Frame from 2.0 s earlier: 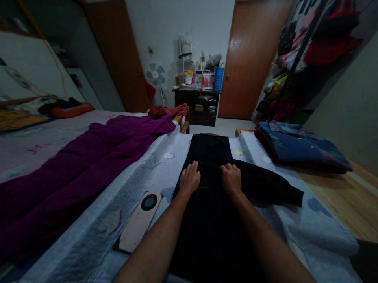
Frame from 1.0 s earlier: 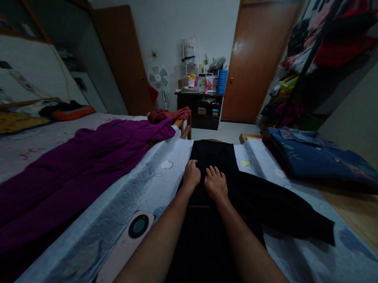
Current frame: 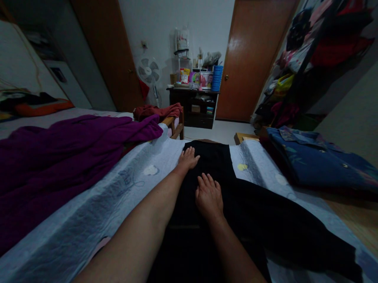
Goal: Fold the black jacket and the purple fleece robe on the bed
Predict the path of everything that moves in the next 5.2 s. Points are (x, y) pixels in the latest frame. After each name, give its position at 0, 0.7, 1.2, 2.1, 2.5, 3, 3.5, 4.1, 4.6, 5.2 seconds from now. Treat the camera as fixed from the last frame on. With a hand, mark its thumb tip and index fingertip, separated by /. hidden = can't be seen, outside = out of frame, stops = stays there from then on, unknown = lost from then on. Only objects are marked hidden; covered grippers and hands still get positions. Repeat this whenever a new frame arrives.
black jacket: (210, 212) (208, 216) (210, 216) (211, 223) (201, 242) (202, 235) (202, 224) (200, 214) stops
left hand: (198, 156)/(194, 149) (201, 162)/(196, 155) (203, 163)/(197, 155) (204, 188)/(201, 174) unknown
right hand: (198, 188)/(197, 177) (211, 177)/(209, 171) (247, 186)/(249, 189) (252, 164)/(251, 166) (184, 225)/(178, 215) (212, 259)/(212, 234) (228, 214)/(221, 192) (221, 199)/(216, 195) (217, 204)/(214, 204) (218, 207)/(216, 194)

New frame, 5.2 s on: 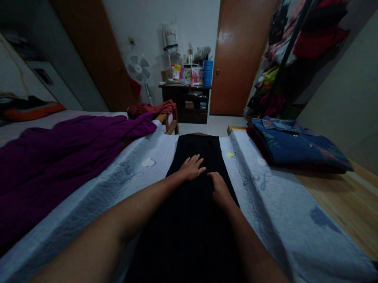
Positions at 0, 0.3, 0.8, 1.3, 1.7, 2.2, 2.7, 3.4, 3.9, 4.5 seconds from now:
black jacket: (195, 195) (196, 195) (197, 194) (195, 197) (196, 204) (195, 210) (193, 224) (193, 219) (196, 211) (199, 205)
left hand: (205, 169)/(205, 161) (205, 168)/(204, 158) (191, 149)/(194, 144) (194, 164)/(194, 157) (190, 208)/(191, 190) (189, 225)/(189, 199) (169, 244)/(182, 227) (197, 253)/(194, 222) (202, 268)/(194, 227) (193, 203)/(188, 185)
right hand: (208, 187)/(206, 177) (218, 179)/(208, 173) (197, 191)/(197, 175) (197, 191)/(197, 175) (197, 192)/(197, 176) (201, 228)/(197, 207) (196, 265)/(179, 253) (202, 217)/(194, 200) (194, 195)/(203, 179) (190, 182)/(191, 171)

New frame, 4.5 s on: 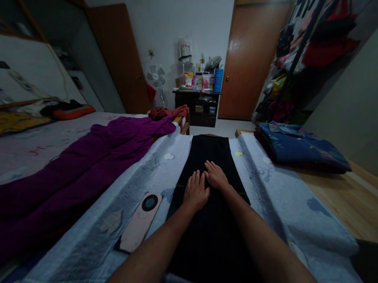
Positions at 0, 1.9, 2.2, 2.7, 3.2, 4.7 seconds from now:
black jacket: (211, 191) (209, 182) (209, 181) (208, 179) (209, 180) (210, 190)
left hand: (208, 188)/(203, 175) (201, 170)/(201, 162) (201, 171)/(201, 161) (202, 170)/(200, 162) (201, 170)/(199, 162) (207, 171)/(200, 162)
right hand: (205, 173)/(205, 164) (199, 146)/(200, 144) (201, 143)/(202, 140) (194, 147)/(196, 141) (191, 149)/(195, 144) (210, 169)/(215, 161)

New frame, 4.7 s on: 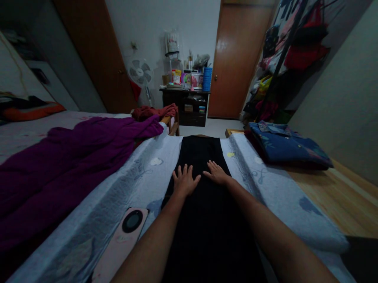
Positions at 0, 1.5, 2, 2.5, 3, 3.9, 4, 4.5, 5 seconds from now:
left hand: (199, 176)/(191, 166) (211, 234)/(196, 198) (208, 243)/(200, 205) (202, 249)/(189, 216) (199, 250)/(194, 223) (199, 233)/(191, 234) (197, 233)/(193, 235) (170, 224)/(170, 232) (194, 234)/(197, 230)
right hand: (202, 172)/(207, 163) (202, 221)/(206, 196) (212, 251)/(215, 218) (202, 238)/(196, 219) (214, 231)/(204, 215) (213, 233)/(204, 218) (213, 234)/(204, 218) (213, 234)/(206, 220) (213, 235)/(206, 220)

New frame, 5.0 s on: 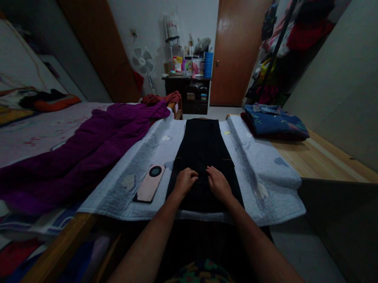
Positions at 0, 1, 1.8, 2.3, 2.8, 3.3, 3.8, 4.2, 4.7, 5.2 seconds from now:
left hand: (196, 178)/(199, 176) (169, 173)/(169, 174) (197, 183)/(199, 173) (203, 173)/(202, 164) (212, 181)/(202, 166) (202, 160)/(191, 149) (202, 162)/(192, 152) stops
right hand: (209, 177)/(205, 171) (207, 173)/(204, 169) (201, 186)/(203, 173) (211, 164)/(209, 159) (205, 159)/(209, 150) (198, 145)/(196, 139) (188, 145)/(189, 140) (188, 139)/(191, 133) (189, 134)/(191, 130) (195, 149)/(196, 142)

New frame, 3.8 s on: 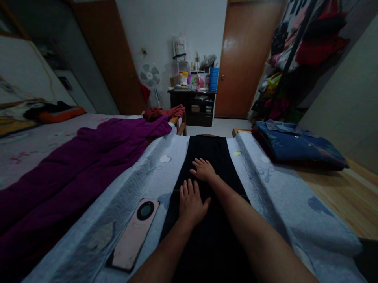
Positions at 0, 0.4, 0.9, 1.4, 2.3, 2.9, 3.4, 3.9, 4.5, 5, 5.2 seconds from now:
left hand: (208, 197)/(195, 182) (207, 197)/(195, 181) (208, 198)/(196, 181) (208, 198)/(197, 181) (208, 197)/(197, 181) (209, 199)/(197, 182) (205, 233)/(210, 223) (205, 247)/(213, 237) outside/(217, 252) outside/(217, 250) outside/(217, 249)
right hand: (190, 171)/(192, 162) (191, 161)/(195, 153) (192, 155)/(195, 148) (200, 176)/(200, 166) (209, 166)/(212, 159) (220, 199)/(218, 184) (221, 224)/(215, 206) (220, 251)/(214, 225) outside/(214, 239) outside/(213, 237) (217, 281)/(212, 238)

